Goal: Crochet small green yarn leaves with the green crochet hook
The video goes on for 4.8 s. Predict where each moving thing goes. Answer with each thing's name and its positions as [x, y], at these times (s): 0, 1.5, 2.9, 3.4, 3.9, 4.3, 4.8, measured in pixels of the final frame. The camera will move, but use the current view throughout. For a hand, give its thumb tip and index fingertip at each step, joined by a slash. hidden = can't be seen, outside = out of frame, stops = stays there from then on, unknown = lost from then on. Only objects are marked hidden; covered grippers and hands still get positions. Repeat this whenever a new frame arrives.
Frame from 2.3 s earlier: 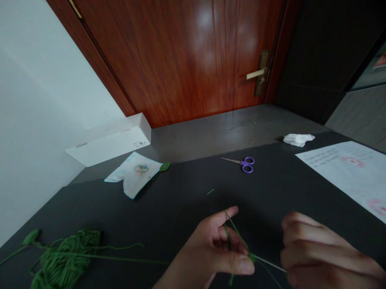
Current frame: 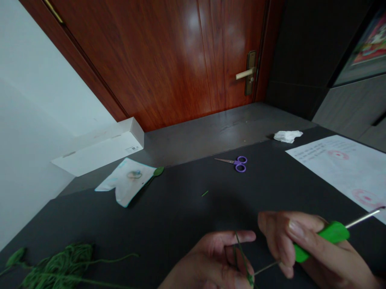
green-handled crochet hook: [323, 238] [334, 255] [268, 265] stops
small green crochet piece in progress: [250, 279] [246, 269] [243, 259] [244, 262] [244, 262] [244, 261] [244, 259]
left hand: outside/[255, 240] [245, 287]/[250, 231] [245, 277]/[235, 214] [247, 282]/[232, 215] [247, 278]/[231, 215] [246, 281]/[231, 216] [248, 275]/[230, 214]
right hand: [286, 227]/[289, 275] [295, 242]/[286, 280] outside outside outside outside outside

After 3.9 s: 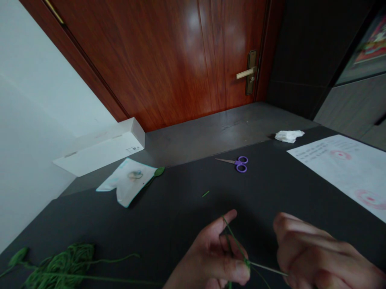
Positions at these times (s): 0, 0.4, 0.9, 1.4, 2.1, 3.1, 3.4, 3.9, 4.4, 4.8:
green-handled crochet hook: [275, 271] [273, 270] [273, 269] [273, 268] [328, 248] [258, 261] [270, 274] [359, 288] [325, 239] [286, 228]
small green crochet piece in progress: [247, 263] [247, 263] [246, 260] [249, 261] [250, 260] [251, 253] [245, 259] [252, 273] [252, 276] [240, 245]
left hand: [250, 281]/[233, 216] [250, 283]/[233, 216] [252, 277]/[232, 215] [255, 276]/[230, 208] [256, 270]/[225, 201] [254, 256]/[223, 205] [251, 277]/[232, 210] outside/[256, 234] outside/[259, 238] [245, 250]/[216, 198]
right hand: outside outside outside outside [283, 230]/[284, 273] outside/[255, 280] outside [321, 287]/outside [288, 224]/[296, 277] [263, 212]/[261, 247]

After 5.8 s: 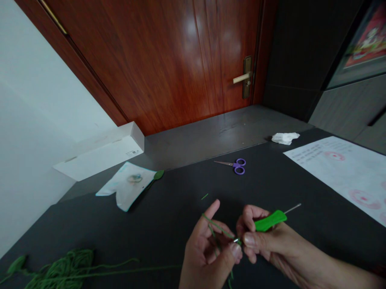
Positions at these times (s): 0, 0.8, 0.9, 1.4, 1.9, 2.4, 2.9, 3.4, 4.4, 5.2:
green-handled crochet hook: [270, 222] [206, 188] [191, 181] [191, 191] [192, 194] [233, 202] [230, 203] [225, 198] [242, 207] [244, 206]
small green crochet piece in progress: [238, 242] [170, 214] [157, 210] [154, 218] [163, 219] [208, 234] [206, 232] [204, 231] [211, 235] [213, 232]
pink stitch marker: hidden [202, 262] [202, 262] [203, 270] [208, 260] [217, 243] [223, 255] [222, 241] [224, 241] [226, 232]
left hand: [236, 243]/[220, 203] [175, 215]/[166, 215] [160, 211]/[154, 209] [157, 219]/[148, 220] [168, 221]/[159, 224] [208, 240]/[207, 249] [206, 239]/[202, 247] [204, 235]/[199, 242] [211, 241]/[201, 247] [212, 238]/[202, 245]
right hand: [245, 243]/[253, 234] [229, 214]/[218, 214] [215, 237]/[206, 235] [209, 264]/[205, 279] outside [220, 247]/[218, 241] [229, 257]/[222, 260] [229, 243]/[224, 247] [222, 241]/[226, 251] [221, 236]/[223, 236]

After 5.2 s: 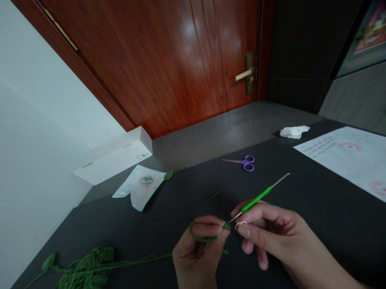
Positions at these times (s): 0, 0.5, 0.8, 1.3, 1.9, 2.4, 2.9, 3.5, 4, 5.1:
green-handled crochet hook: [256, 200] [255, 201] [265, 208] [273, 214] [271, 210] [270, 210] [260, 204] [262, 204] [266, 206] [267, 207]
small green crochet piece in progress: [227, 226] [230, 229] [234, 232] [236, 234] [230, 231] [229, 229] [228, 227] [231, 229] stops
pink stitch marker: [241, 225] [236, 234] [239, 240] [242, 242] [242, 219] [238, 223] [238, 225] [239, 237] [242, 239] [243, 237]
left hand: [227, 232]/[218, 238] [230, 233]/[225, 243] [232, 236]/[228, 246] [232, 240]/[225, 249] [231, 237]/[220, 241] [231, 232]/[221, 236] [228, 231]/[221, 236] [231, 234]/[225, 241] [234, 235]/[228, 242] [236, 232]/[226, 237]
right hand: [236, 229]/[238, 229] [234, 245]/[234, 236] [236, 241]/[240, 239] [243, 241]/[243, 232] [239, 230]/[243, 224] [237, 235]/[238, 224] [235, 225]/[235, 218] [236, 236]/[237, 230] [237, 235]/[238, 230] [240, 231]/[242, 229]

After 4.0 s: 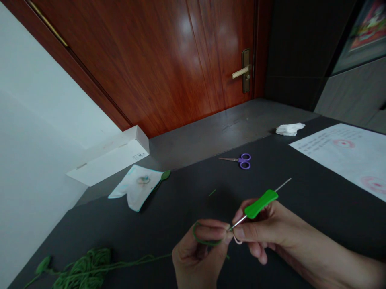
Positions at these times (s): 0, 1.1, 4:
right hand: [232, 234]/[234, 229] [235, 230]/[238, 228] [237, 237]/[236, 237]

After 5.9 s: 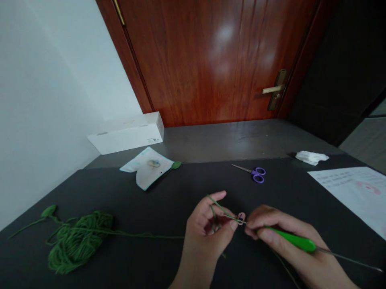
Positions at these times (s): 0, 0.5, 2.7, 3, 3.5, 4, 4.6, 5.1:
green-handled crochet hook: [292, 239] [284, 240] hidden [273, 221] [274, 210] [282, 210] [278, 210] [276, 210]
small green crochet piece in progress: [236, 220] [238, 219] [241, 224] [242, 226] [248, 235] [250, 239] [250, 237] [251, 241]
pink stitch marker: [241, 218] [244, 220] [241, 220] [244, 224] [250, 229] [253, 232] stops
left hand: [238, 221]/[227, 196] [233, 217]/[220, 191] [239, 228]/[224, 197] [242, 231]/[226, 199] [249, 243]/[231, 203] [253, 251]/[233, 205] [255, 249]/[234, 205] [256, 248]/[235, 205]

